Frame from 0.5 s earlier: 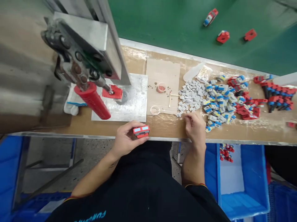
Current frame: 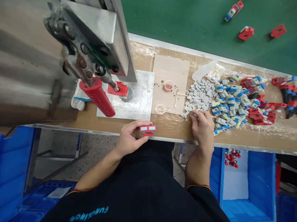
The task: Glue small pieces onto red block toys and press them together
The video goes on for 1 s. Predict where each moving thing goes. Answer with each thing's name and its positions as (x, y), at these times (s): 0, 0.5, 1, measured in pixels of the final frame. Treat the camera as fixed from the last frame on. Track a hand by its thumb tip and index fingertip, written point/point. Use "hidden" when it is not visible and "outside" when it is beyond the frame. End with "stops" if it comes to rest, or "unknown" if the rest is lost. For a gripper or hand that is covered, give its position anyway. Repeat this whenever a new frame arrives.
red block toy with pale blue windows: (148, 129) (147, 133) (155, 128)
left hand: (148, 134)/(150, 127) (151, 137)/(152, 130) (159, 134)/(157, 124)
right hand: (192, 115)/(188, 113) (186, 113)/(182, 113) (176, 133)/(172, 132)

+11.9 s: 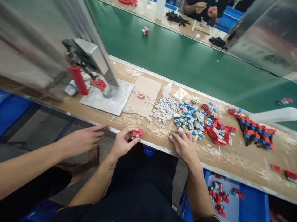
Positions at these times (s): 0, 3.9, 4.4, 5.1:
red block toy with pale blue windows: (136, 133) (180, 138) (166, 131) (161, 129)
left hand: (141, 137)/(140, 131) (192, 139)/(188, 138) (177, 132)/(173, 131) (209, 142)/(210, 126)
right hand: (173, 137)/(170, 134) (227, 176)/(226, 173) (234, 148)/(234, 137) (215, 130)/(214, 122)

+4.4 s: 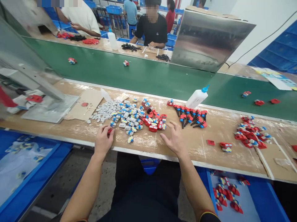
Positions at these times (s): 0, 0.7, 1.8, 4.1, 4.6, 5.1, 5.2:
red block toy with pale blue windows: (110, 131) (103, 130) stops
bunch of red, white and blue block toys: (155, 121) (150, 121) (172, 126) (196, 129) (196, 128) (194, 127) (194, 127)
left hand: (112, 129)/(112, 129) (151, 135)/(150, 120) (157, 134)/(158, 121) unknown
right hand: (160, 133)/(163, 124) (152, 122)/(156, 116) (174, 130)/(180, 122) (186, 131)/(193, 122) (189, 133)/(195, 125) stops

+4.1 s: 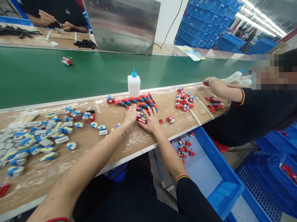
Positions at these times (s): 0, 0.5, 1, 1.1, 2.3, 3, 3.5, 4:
bunch of red, white and blue block toys: (142, 117) (144, 116) (141, 116) (141, 116) (160, 114) (158, 119) (157, 116) (163, 114)
bunch of red, blue and black toy parts: (138, 102) (143, 103) (143, 102) (143, 103) (154, 100) (152, 102) (153, 100) (160, 97)
white glue bottle with blue nozzle: (134, 85) (134, 85) (134, 85) (134, 85) (134, 85) (129, 88) stops
right hand: (138, 122)/(142, 110) (142, 123)/(144, 113) (142, 123)/(145, 114) (143, 123)/(145, 114) (157, 121)/(159, 114) (157, 122)/(159, 116) (158, 122)/(166, 115) (162, 120)/(173, 113)

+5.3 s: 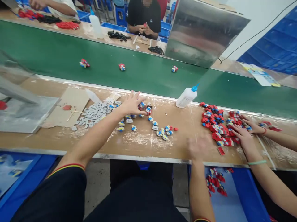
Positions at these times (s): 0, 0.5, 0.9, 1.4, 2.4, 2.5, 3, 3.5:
small red plastic piece: (175, 129) (174, 127) (173, 126) (171, 124) (176, 127) (180, 126) (197, 117) (197, 117)
red block toy with blue and white attachments: (142, 106) (147, 109) (151, 111) (155, 113) (148, 111) stops
red block toy with blue and white attachments: (148, 110) (152, 115) (154, 116) (154, 115) (156, 113) (156, 113) (155, 112) (163, 114)
left hand: (145, 115)/(144, 101) (154, 125)/(159, 111) (151, 117)/(154, 114) (157, 118)/(159, 110) (145, 116)/(149, 103) (147, 117)/(150, 104) (148, 114)/(149, 109) (149, 111)/(149, 106)
right hand: (180, 135)/(188, 126) (158, 134)/(163, 123) (156, 135)/(161, 120) (170, 129)/(169, 120) (174, 130)/(175, 123) (178, 127)/(179, 122) (156, 117)/(155, 111) (165, 114)/(163, 112)

